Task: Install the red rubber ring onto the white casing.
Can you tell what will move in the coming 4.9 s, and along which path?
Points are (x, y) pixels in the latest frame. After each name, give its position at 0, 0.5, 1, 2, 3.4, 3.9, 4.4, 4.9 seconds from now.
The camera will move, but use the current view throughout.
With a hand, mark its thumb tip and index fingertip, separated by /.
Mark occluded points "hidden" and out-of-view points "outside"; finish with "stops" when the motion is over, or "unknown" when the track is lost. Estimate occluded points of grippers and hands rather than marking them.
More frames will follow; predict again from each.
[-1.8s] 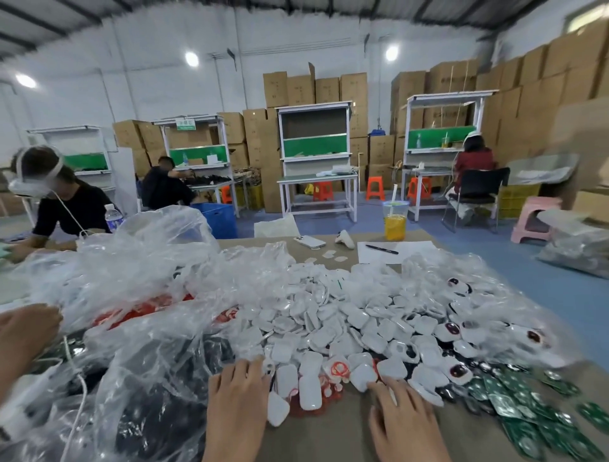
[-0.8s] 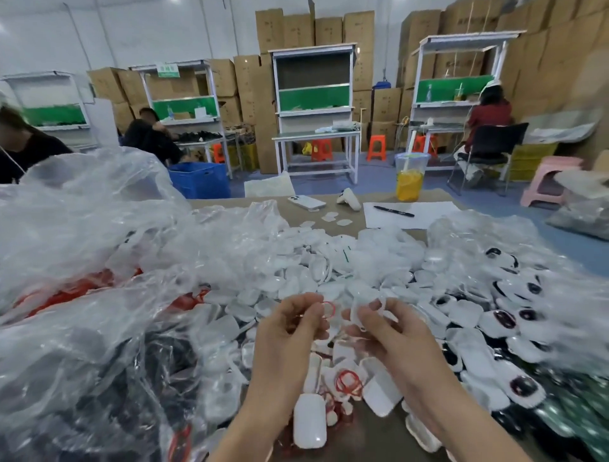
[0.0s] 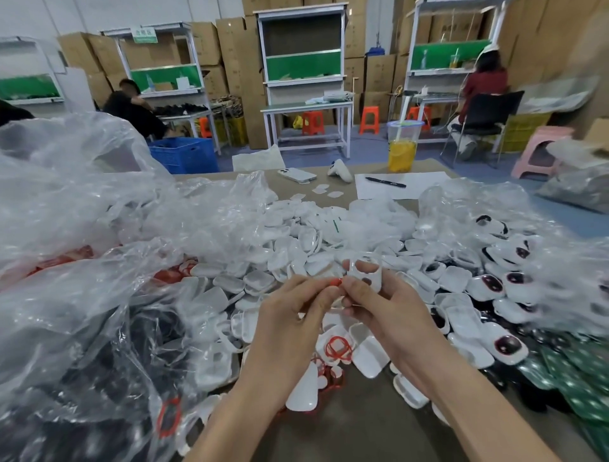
white casing with two holes: (365, 277) (368, 277) (370, 278) (369, 277) (338, 285) (338, 284) (340, 293) (335, 298)
left hand: (336, 286)/(352, 278) (332, 287)/(350, 279) (335, 292)/(339, 268) (325, 286)/(332, 296) (336, 292)/(345, 271) (338, 292)/(342, 276) (327, 284)/(340, 270) (320, 289)/(337, 282)
right hand: (349, 280)/(346, 262) (344, 278)/(346, 275) (345, 282)/(342, 274) (349, 278)/(342, 274) (340, 282)/(324, 303) (339, 284)/(328, 307) (342, 281)/(325, 305) (336, 289)/(322, 315)

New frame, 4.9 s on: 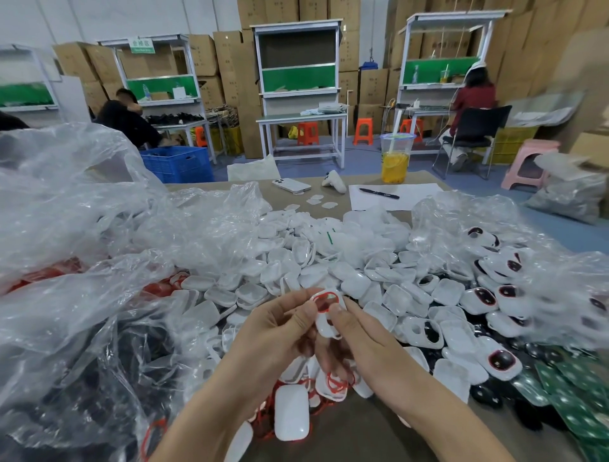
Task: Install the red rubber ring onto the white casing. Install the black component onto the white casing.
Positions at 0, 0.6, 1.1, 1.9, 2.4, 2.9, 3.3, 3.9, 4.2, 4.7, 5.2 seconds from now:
white casing with two holes: (329, 312) (329, 310) (326, 310) (334, 310) (330, 308) (324, 308) (330, 300) (334, 261) (346, 262) (346, 229) (332, 229)
red rubber ring: (325, 301) (326, 301) (324, 305) (334, 304) (329, 303) (322, 307) (327, 299) (334, 252) (347, 256) (348, 222) (334, 223)
left hand: (314, 303)/(331, 296) (315, 305)/(330, 300) (314, 308)/(330, 310) (332, 302)/(335, 324) (319, 303)/(327, 313) (315, 305)/(322, 320) (322, 297)/(330, 296) (115, 206)/(116, 205) (180, 217)/(184, 208) (225, 251)/(223, 256) (191, 229)/(194, 231)
right hand: (330, 304)/(316, 331) (322, 307)/(309, 326) (322, 316)/(315, 330) (332, 301)/(315, 323) (324, 307)/(321, 322) (322, 311)/(323, 324) (326, 297)/(321, 312) (324, 257)/(319, 261) (334, 257)/(334, 267) (335, 221)/(333, 224) (324, 223)/(325, 218)

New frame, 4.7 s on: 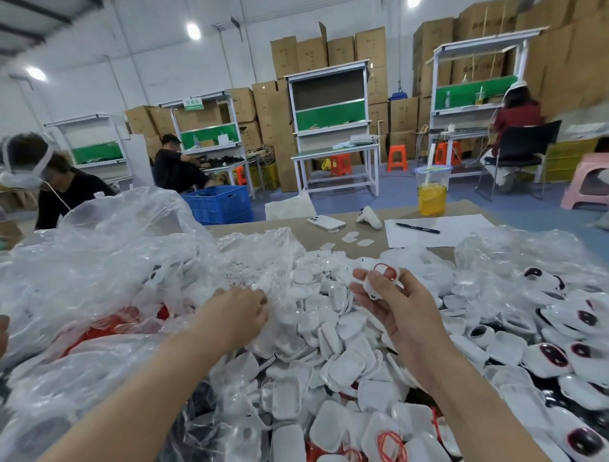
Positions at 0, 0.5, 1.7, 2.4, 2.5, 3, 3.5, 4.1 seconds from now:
white casing with two holes: (383, 280) (369, 277) (563, 304) (536, 313) (525, 314) (451, 339) (425, 361) (428, 361)
red rubber ring: (384, 272) (370, 271) (565, 297) (536, 306) (524, 307) (478, 330) (425, 356) hidden
black oval component: hidden hidden hidden hidden hidden (399, 356) (386, 349) (390, 347)
clear plastic bag of small parts: (249, 267) (257, 268) (261, 274) stops
left hand: (263, 299)/(262, 303) (232, 275)/(235, 276) (436, 394)/(473, 376) (462, 402)/(470, 375) (465, 399)/(474, 377) (389, 357)/(397, 342) (376, 345)/(383, 342) (385, 358)/(387, 334)
right hand: (371, 272)/(369, 274) (359, 271)/(361, 265) (567, 280)/(530, 269) (550, 289)/(509, 283) (539, 286)/(497, 284) (431, 321)/(426, 317) (389, 355)/(385, 339) (394, 350)/(396, 342)

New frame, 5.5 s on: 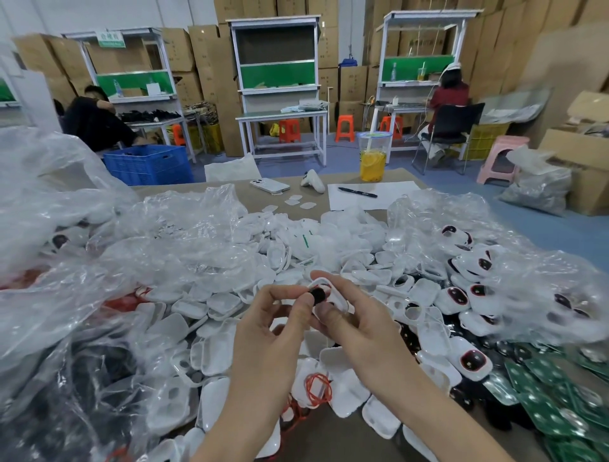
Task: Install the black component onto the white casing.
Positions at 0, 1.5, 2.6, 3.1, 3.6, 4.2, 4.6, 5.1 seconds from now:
white casing with two holes: (328, 297) (315, 306) (407, 269) (401, 273) (384, 280) (358, 289) (349, 291) (348, 289)
red rubber ring: (324, 291) hidden hidden hidden hidden hidden hidden (357, 286)
black oval component: (317, 295) (314, 298) (414, 261) (408, 264) (385, 271) (366, 283) (359, 287) (357, 286)
small round white button: hidden hidden hidden (365, 391) (364, 388) (336, 340) (316, 304) (310, 299)
left hand: (310, 293)/(310, 299) (308, 297)/(311, 288) (359, 386)/(347, 376) (326, 378)/(323, 370) (379, 408)/(358, 398) (335, 313)/(345, 318) (315, 304)/(324, 290) (306, 297)/(315, 296)
right hand: (319, 302)/(307, 274) (312, 309)/(312, 292) (403, 254)/(412, 251) (399, 258)/(409, 255) (382, 265)/(389, 263) (362, 278)/(365, 274) (353, 280)/(359, 276) (352, 278)/(358, 278)

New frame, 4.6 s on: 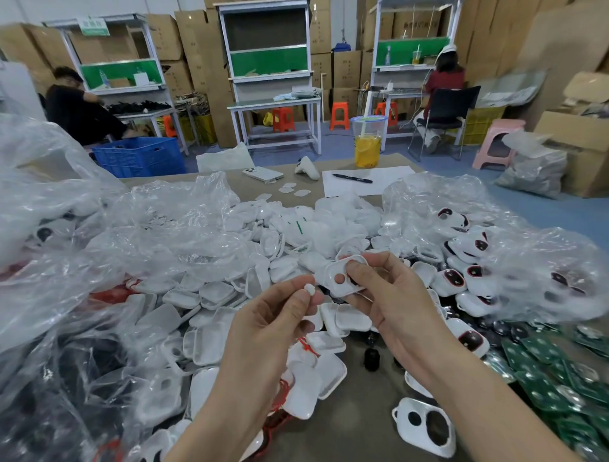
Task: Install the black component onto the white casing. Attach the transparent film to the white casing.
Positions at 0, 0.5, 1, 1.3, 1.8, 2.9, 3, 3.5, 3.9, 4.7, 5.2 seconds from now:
white casing with two holes: (344, 276) (343, 274) (322, 282) (317, 287) (310, 290) (342, 456) (345, 458) (340, 455) stops
red rubber ring: hidden (352, 271) (340, 276) (333, 280) (320, 286) (348, 436) (351, 453) stops
black oval component: (354, 271) (352, 271) (329, 280) (325, 282) (320, 287) (352, 454) stops
left hand: (308, 290)/(318, 274) (299, 283)/(308, 281) (309, 289)/(310, 286) (310, 288)/(302, 293) (304, 288)/(313, 272) (337, 436)/(335, 436) (333, 433)/(332, 423) (321, 374)/(316, 352) (318, 353)/(312, 349) (206, 325)/(210, 306) (193, 320)/(198, 307)
right hand: (348, 264)/(354, 261) (347, 263)/(352, 262) (325, 275)/(335, 277) (320, 278)/(330, 279) (315, 284)/(320, 283) (331, 432)/(353, 435) (339, 418)/(352, 426) (377, 300)/(366, 285) (376, 303)/(363, 298) (378, 304)/(364, 300) (379, 306)/(364, 303)

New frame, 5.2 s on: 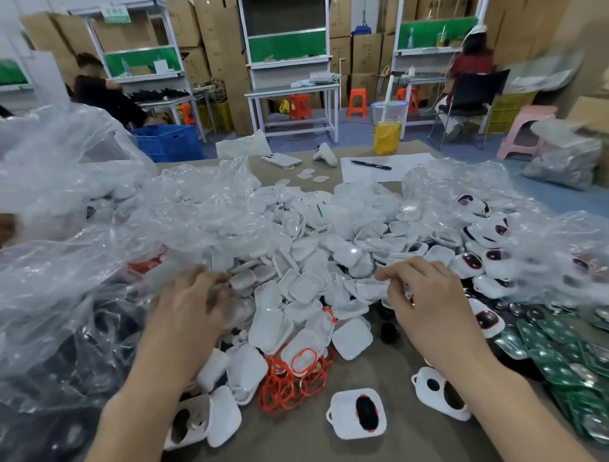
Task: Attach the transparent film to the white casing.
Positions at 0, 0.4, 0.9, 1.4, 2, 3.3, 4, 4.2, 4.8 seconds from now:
bundle of transparent film: (364, 206) (364, 206) (364, 206) (364, 206) (364, 206) (358, 199) (365, 190) (370, 191) (359, 187)
left hand: (221, 291)/(225, 280) (198, 287)/(208, 280) (202, 280)/(209, 275) (281, 289)/(285, 288) (305, 339)/(303, 318) (339, 194)/(348, 174) (372, 193)/(354, 173) (376, 191)/(364, 180) (362, 187)/(354, 190)
right hand: (396, 285)/(381, 282) (396, 285)/(380, 282) (396, 285)/(382, 283) (419, 283)/(402, 266) (525, 344)/(527, 306) (375, 205)/(373, 182) (357, 208)/(374, 185) (356, 209)/(382, 179) (352, 208)/(362, 181)

